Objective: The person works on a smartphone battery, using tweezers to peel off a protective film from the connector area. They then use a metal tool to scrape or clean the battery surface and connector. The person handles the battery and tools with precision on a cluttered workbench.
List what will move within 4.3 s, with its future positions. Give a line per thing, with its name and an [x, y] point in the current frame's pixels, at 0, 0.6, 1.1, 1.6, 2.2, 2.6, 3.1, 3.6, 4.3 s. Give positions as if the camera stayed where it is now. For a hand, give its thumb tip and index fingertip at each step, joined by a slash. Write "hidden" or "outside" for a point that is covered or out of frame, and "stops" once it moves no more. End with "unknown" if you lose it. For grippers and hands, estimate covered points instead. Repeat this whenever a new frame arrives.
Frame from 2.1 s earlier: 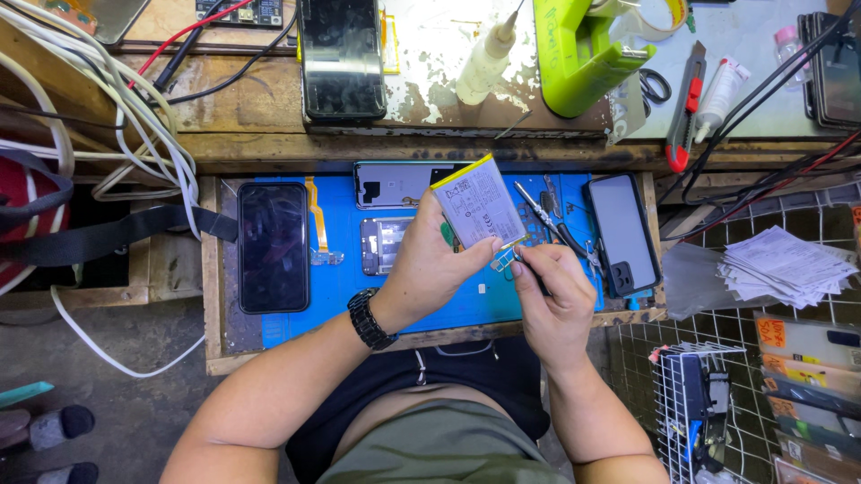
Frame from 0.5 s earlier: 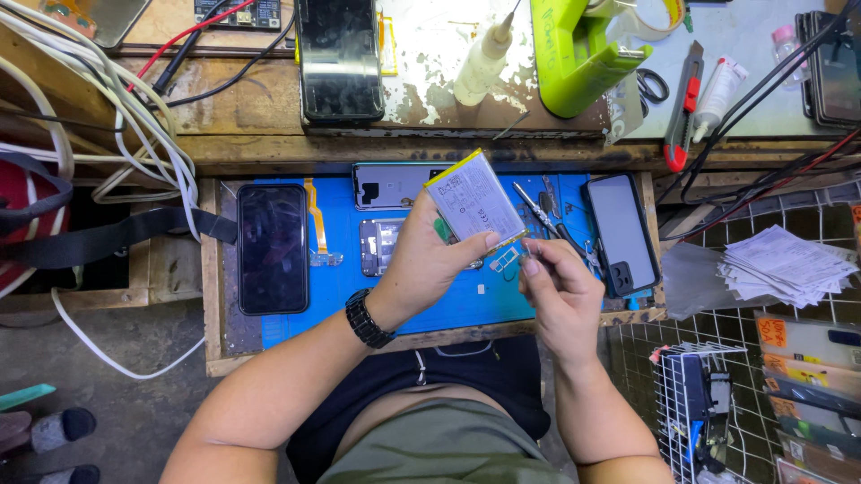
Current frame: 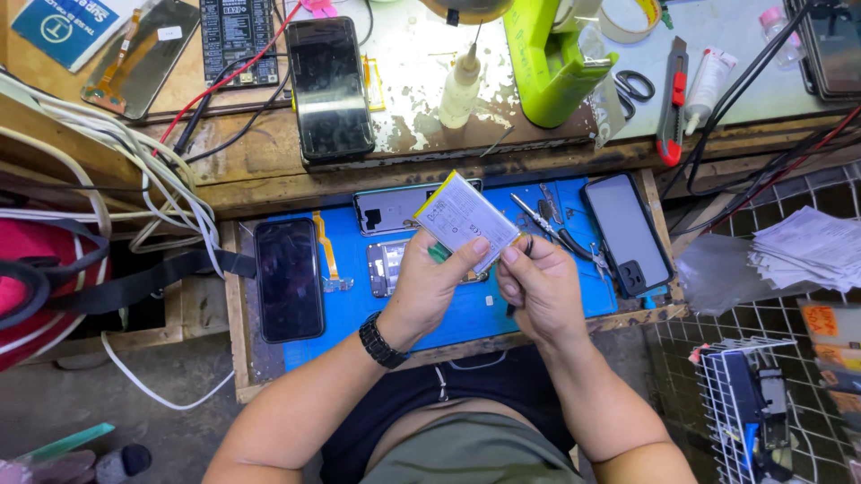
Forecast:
silver phone battery with yellow edges: [467, 222] [474, 220] [476, 218] [476, 217] [475, 218] [477, 217] [495, 275] [499, 282] [495, 289]
dark metal tweezers: [522, 269] [532, 261] [543, 255] [534, 257] [531, 257] [532, 258] [565, 276] [567, 236] [611, 243]
left hand: [481, 243]/[484, 225] [487, 244]/[492, 222] [500, 266]/[505, 240] [498, 260]/[505, 239] [499, 260]/[504, 241] [496, 253]/[498, 236] [480, 266]/[486, 232] [502, 270]/[508, 257] [496, 261]/[499, 260]
right hand: [511, 248]/[513, 258] [518, 243]/[521, 250] [526, 244]/[528, 249] [518, 252]/[518, 256] [515, 256]/[516, 256] [509, 257]/[512, 262] [539, 296]/[551, 295] [562, 251]/[550, 211] [580, 251]/[573, 224]

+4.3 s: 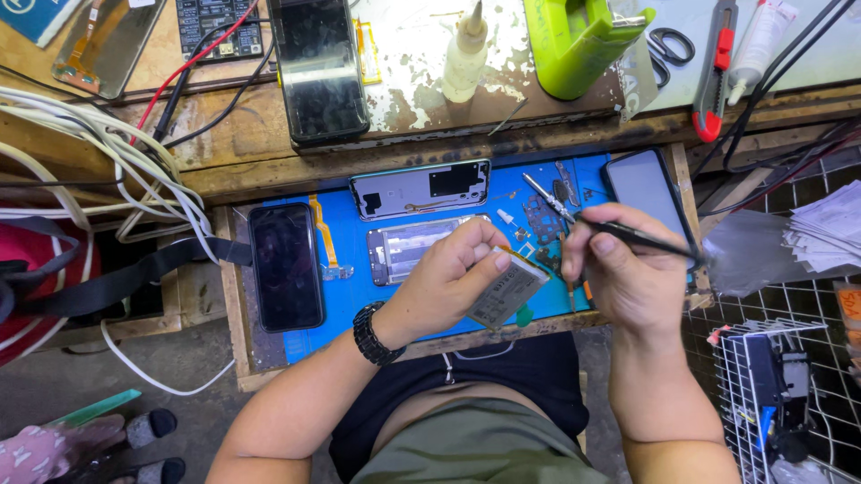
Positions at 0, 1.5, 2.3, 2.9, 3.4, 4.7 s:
silver phone battery with yellow edges: [506, 288] [516, 297] stops
dark metal tweezers: [638, 238] [603, 275] [596, 253] [591, 251] [579, 220] [559, 217]
left hand: [506, 258]/[510, 256] [518, 283]/[515, 265] [517, 281]/[516, 265] [516, 278]/[514, 265] [524, 285]/[522, 271] [520, 278]/[519, 265]
right hand: [601, 247]/[594, 216] [553, 270]/[572, 253] [551, 264]/[561, 245] [546, 262]/[554, 244] [555, 240]/[553, 228] [543, 226]/[539, 229]

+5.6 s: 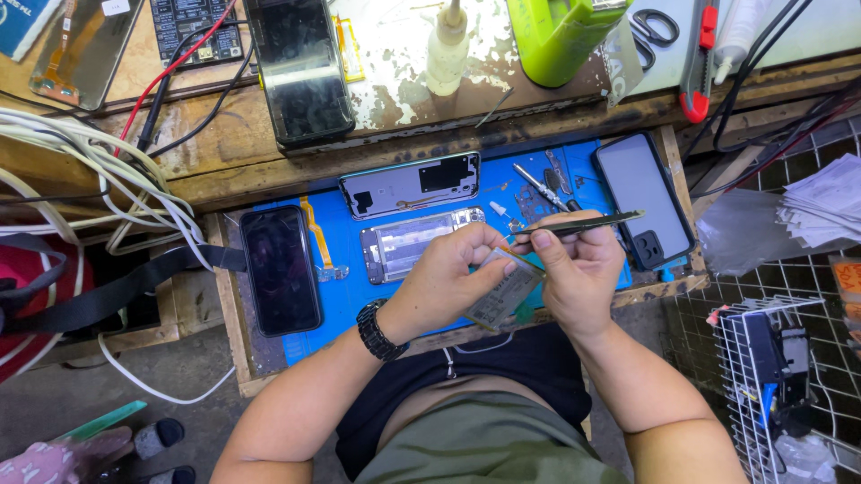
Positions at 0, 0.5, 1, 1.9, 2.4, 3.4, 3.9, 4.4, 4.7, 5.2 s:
silver phone battery with yellow edges: [502, 288] [499, 281] [496, 273] [493, 266] [491, 272] [493, 285] [493, 285] [493, 285] [496, 285] [501, 283]
dark metal tweezers: [577, 226] [570, 231] [570, 247] [561, 231] [607, 217] [571, 252] [571, 255] [568, 246] [570, 228] [572, 211]
left hand: [511, 267]/[508, 257] [510, 260]/[501, 257] [510, 259]/[493, 258] [504, 255]/[486, 253] [500, 247]/[487, 248] [485, 232]/[489, 250] [484, 232]/[492, 247] [486, 234]/[493, 247] [490, 237]/[493, 249] [507, 261]/[509, 249]
right hand: [541, 235]/[545, 228] [532, 238]/[540, 230] [528, 247]/[538, 239] [529, 233]/[533, 228] [568, 212]/[573, 204] [525, 249]/[541, 232] [524, 251]/[543, 233] [525, 248]/[540, 230] [529, 239]/[536, 224] [538, 230]/[541, 217]

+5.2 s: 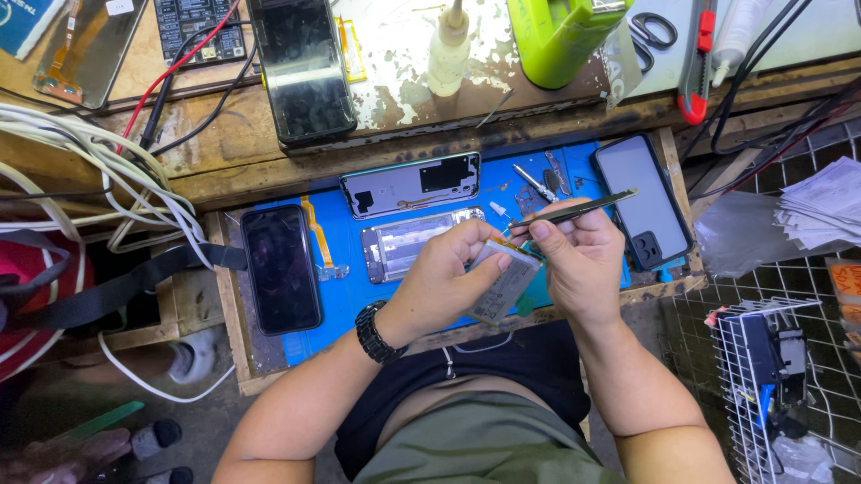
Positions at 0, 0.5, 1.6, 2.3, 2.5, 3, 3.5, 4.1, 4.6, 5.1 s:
silver phone battery with yellow edges: [502, 281] [502, 284] [501, 288] [504, 288] [507, 289] [504, 291] [504, 294] [503, 305] [486, 329] [482, 330]
dark metal tweezers: [572, 210] [572, 209] [572, 214] [567, 210] [565, 212] [583, 229] [586, 235] [586, 234] [590, 291] [590, 299]
left hand: [507, 259]/[510, 248] [507, 259]/[511, 249] [510, 262]/[509, 252] [512, 262]/[510, 253] [515, 263]/[516, 254] [513, 261]/[514, 252] [514, 264]/[516, 254] [515, 272]/[520, 265] [510, 300]/[517, 294] [509, 302]/[516, 298]
right hand: [538, 229]/[541, 216] [542, 223]/[543, 213] [539, 231]/[541, 220] [539, 220]/[541, 216] [539, 218]/[538, 218] [550, 235]/[554, 220] [547, 241]/[554, 225] [543, 252]/[563, 229] [542, 296]/[553, 278] [542, 298]/[552, 284]

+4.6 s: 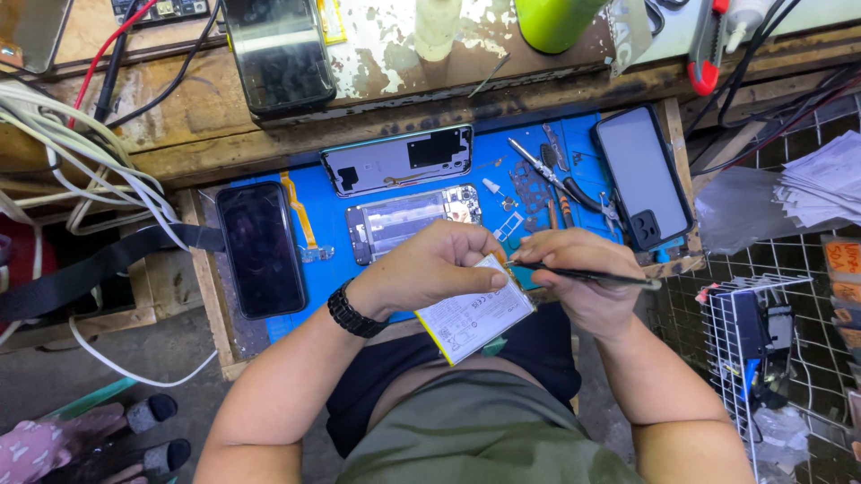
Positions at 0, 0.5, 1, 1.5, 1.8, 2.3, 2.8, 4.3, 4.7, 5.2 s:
silver phone battery with yellow edges: [475, 312] [471, 313] [474, 310] [479, 315] [478, 315] [478, 315] [479, 316] [491, 289] stops
dark metal tweezers: [587, 274] [586, 283] [585, 275] [591, 255] [598, 282] [592, 296] [589, 298] [600, 274] [589, 272] [584, 260]
left hand: [501, 282]/[508, 275] [500, 284]/[508, 279] [501, 282]/[509, 276] [509, 291]/[514, 282] [507, 290]/[513, 282] [509, 292]/[515, 283] [509, 292]/[513, 284] [514, 270]/[511, 261] stops
right hand: [535, 280]/[548, 261] [535, 281]/[546, 267] [541, 277]/[549, 259] [557, 260]/[560, 249] [558, 287]/[563, 268] [538, 289]/[550, 272] [538, 290]/[549, 275] [555, 268]/[568, 254] [543, 262]/[554, 254] [540, 254]/[548, 248]

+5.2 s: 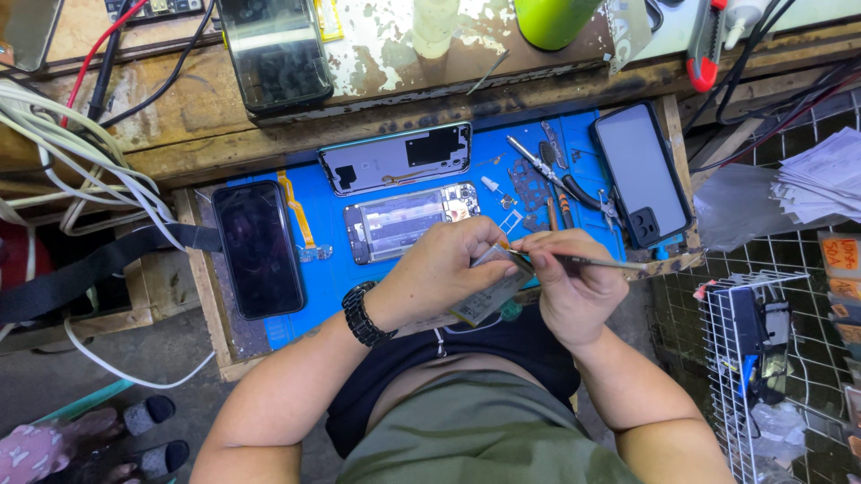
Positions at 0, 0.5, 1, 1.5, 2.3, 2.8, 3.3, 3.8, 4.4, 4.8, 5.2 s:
silver phone battery with yellow edges: [490, 285] [489, 280] [490, 279] [491, 281] [485, 260] [483, 256] [482, 259] [478, 259] [474, 258] [477, 258] [478, 264]
dark metal tweezers: [579, 259] [572, 219] [559, 207] [539, 208] hidden hidden hidden hidden hidden hidden hidden
left hand: [514, 270]/[502, 257] [516, 269]/[501, 256] [516, 270]/[500, 258] [513, 274]/[503, 257] [502, 257]/[498, 228] [498, 251]/[491, 231] [502, 253]/[492, 239] [500, 252]/[490, 241] [490, 245]/[479, 239] [499, 252]/[491, 238] [495, 250]/[485, 241]
right hand: [535, 254]/[543, 248] [538, 225]/[541, 224] [536, 215]/[536, 217] [530, 214]/[528, 220] [520, 253]/[511, 241] [514, 257]/[514, 251] [504, 251]/[511, 248] [497, 254]/[506, 248] [498, 256]/[504, 249] [502, 252]/[511, 246] [495, 256]/[505, 247]

